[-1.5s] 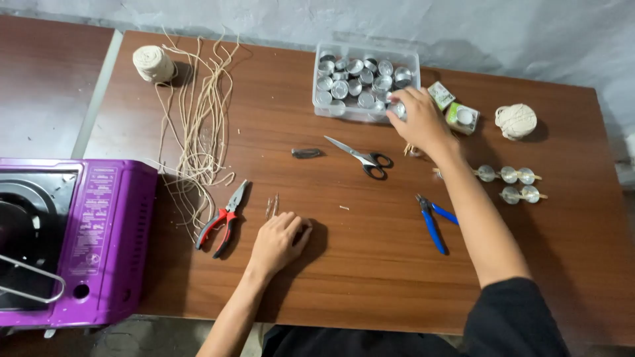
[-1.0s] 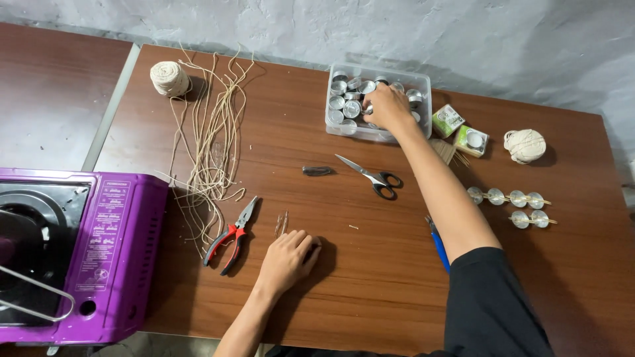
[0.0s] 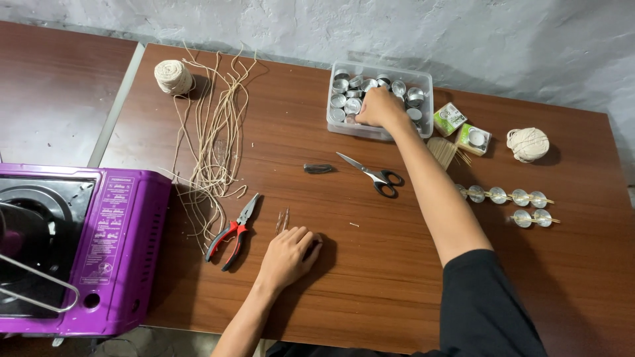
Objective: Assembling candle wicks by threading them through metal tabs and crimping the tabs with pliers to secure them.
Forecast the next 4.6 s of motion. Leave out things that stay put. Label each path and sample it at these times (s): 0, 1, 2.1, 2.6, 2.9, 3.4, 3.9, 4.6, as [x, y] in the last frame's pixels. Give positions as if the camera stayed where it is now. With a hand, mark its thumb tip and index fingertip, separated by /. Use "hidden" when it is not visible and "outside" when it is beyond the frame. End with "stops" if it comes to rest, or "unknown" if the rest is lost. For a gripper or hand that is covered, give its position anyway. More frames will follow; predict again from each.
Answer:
aluminum tealight cup: hidden hidden [382, 122] [386, 124] [386, 127] [386, 215] [376, 218] [376, 218]
left hand: [319, 246]/[314, 243] [319, 246]/[314, 244] [319, 245]/[313, 244] [320, 245]/[312, 245] [319, 246]/[313, 244] [344, 234]/[338, 227] [342, 204]/[335, 199] [337, 206]/[331, 198]
right hand: [355, 120]/[360, 118] [385, 105]/[384, 98] [368, 133]/[377, 124] [370, 130]/[378, 120] [372, 140]/[374, 121] [380, 229]/[385, 196] [383, 237]/[388, 200] [386, 244]/[391, 242]

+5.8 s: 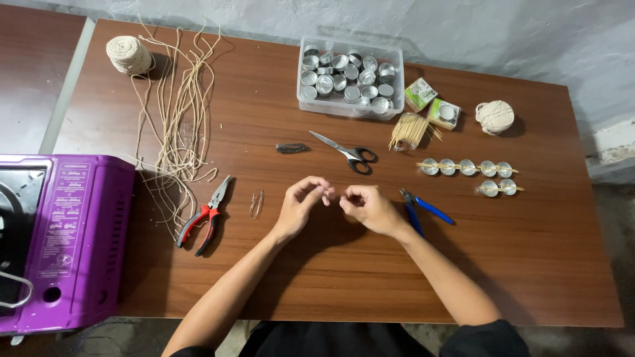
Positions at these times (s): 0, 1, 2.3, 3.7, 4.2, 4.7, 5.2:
wooden toothpick: hidden hidden [389, 152] [376, 180] [378, 197] [381, 206] [352, 233]
left hand: [324, 187]/[330, 186] [299, 168]/[303, 170] [302, 170]/[305, 172] [303, 170]/[305, 172] [305, 170]/[307, 172] [306, 172]/[309, 167] [310, 174]/[314, 170]
right hand: [342, 203]/[345, 209] [398, 145]/[398, 142] [394, 150]/[394, 147] [383, 177]/[386, 176] [377, 192]/[376, 188] [379, 204]/[377, 199] [369, 219]/[364, 215]

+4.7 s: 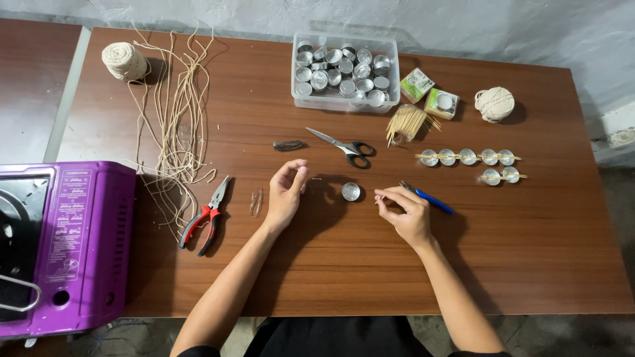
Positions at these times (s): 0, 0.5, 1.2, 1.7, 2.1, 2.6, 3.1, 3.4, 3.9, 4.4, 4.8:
wooden toothpick: [379, 199] [350, 227] [349, 233] [342, 188] stops
left hand: [303, 169]/[306, 163] [307, 170]/[311, 166] [309, 171]/[312, 166] [328, 185]/[332, 179] [333, 187]/[335, 184] [335, 191]/[336, 186] [335, 192]/[338, 189] [335, 192]/[337, 191] [336, 188]/[338, 186] [340, 191]/[340, 184] [342, 192]/[341, 186]
right hand: [377, 197]/[374, 192] [367, 212]/[362, 209] [355, 234]/[361, 229] [346, 197]/[343, 196] [340, 195]/[338, 194] [344, 193]/[339, 191] [343, 195]/[338, 187] [340, 196]/[337, 188] [342, 193]/[336, 189] [344, 194]/[340, 183] [344, 193]/[338, 193]

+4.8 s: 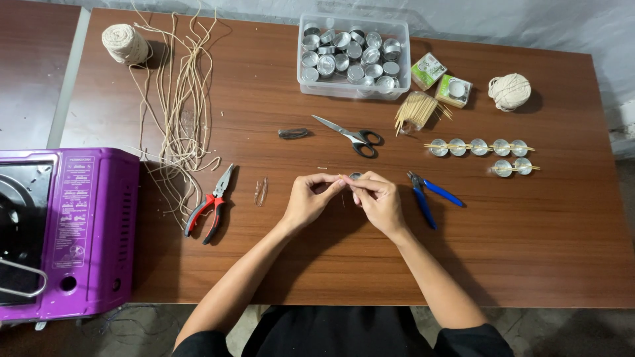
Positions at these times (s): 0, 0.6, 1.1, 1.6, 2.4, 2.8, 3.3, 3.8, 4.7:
wooden toothpick: [347, 180] [346, 178] [348, 181] [347, 180] [347, 179] [349, 182] [347, 182] [348, 192] [350, 199]
left hand: [349, 182]/[347, 176] [350, 180]/[350, 175] [351, 182]/[349, 176] [350, 180]/[350, 175] [349, 187]/[351, 180] [348, 183]/[347, 178] [347, 181]/[348, 176] [347, 196]/[350, 193] [347, 203]/[347, 200]
right hand: [350, 183]/[344, 183] [351, 182]/[346, 178] [350, 183]/[344, 183] [355, 181]/[343, 183] [354, 184]/[344, 185] [355, 184]/[354, 170] [347, 189]/[347, 180] [348, 201]/[346, 192] [353, 205]/[349, 196]

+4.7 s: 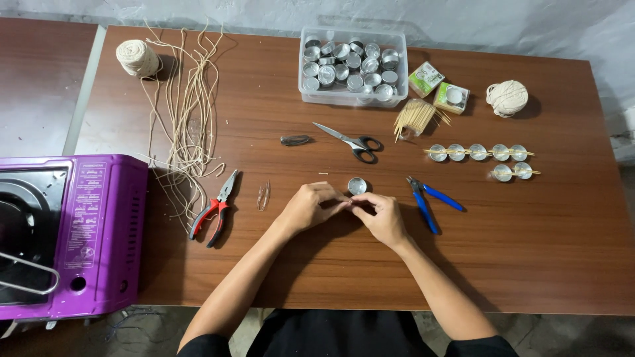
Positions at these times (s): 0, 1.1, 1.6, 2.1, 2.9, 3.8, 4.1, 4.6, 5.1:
wooden toothpick: [350, 202] [352, 189] [350, 191] [346, 204] [350, 192] [344, 208] [352, 194] [351, 194] [348, 205]
left hand: [347, 206]/[347, 203] [350, 196]/[346, 192] [342, 196]/[335, 198] [345, 198]/[344, 195] [334, 193]/[330, 201] [344, 203]/[339, 200] [349, 197]/[344, 197] [340, 197]/[333, 202] [345, 205]/[338, 203]
right hand: [353, 208]/[349, 200] [354, 189]/[350, 184] [360, 194]/[351, 191] [347, 205]/[345, 204] [355, 189]/[354, 188] [345, 213]/[343, 210] [352, 195]/[351, 193] [357, 196]/[351, 191] [352, 205]/[348, 203]

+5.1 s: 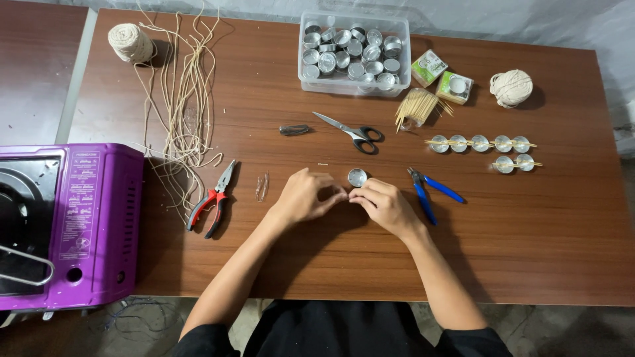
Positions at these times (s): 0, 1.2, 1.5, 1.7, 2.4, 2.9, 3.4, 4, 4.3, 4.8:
wooden toothpick: [348, 196] [360, 170] [355, 181] [354, 183] [351, 189] [353, 192] [354, 197] [349, 194] [349, 188] [350, 189]
left hand: [344, 197]/[338, 194] [363, 201]/[364, 175] [354, 186]/[355, 180] [354, 188]/[352, 184] [349, 192]/[344, 187] [351, 194]/[346, 190] [351, 199]/[343, 196] [350, 193]/[349, 188] [345, 184]/[343, 180] [348, 183]/[346, 179]
right hand: [352, 197]/[348, 195] [365, 173]/[362, 173] [357, 182]/[355, 182] [357, 186]/[356, 186] [354, 193]/[348, 186] [355, 198]/[353, 190] [356, 201]/[354, 195] [350, 201]/[349, 191] [352, 197]/[350, 192] [352, 195]/[350, 192]

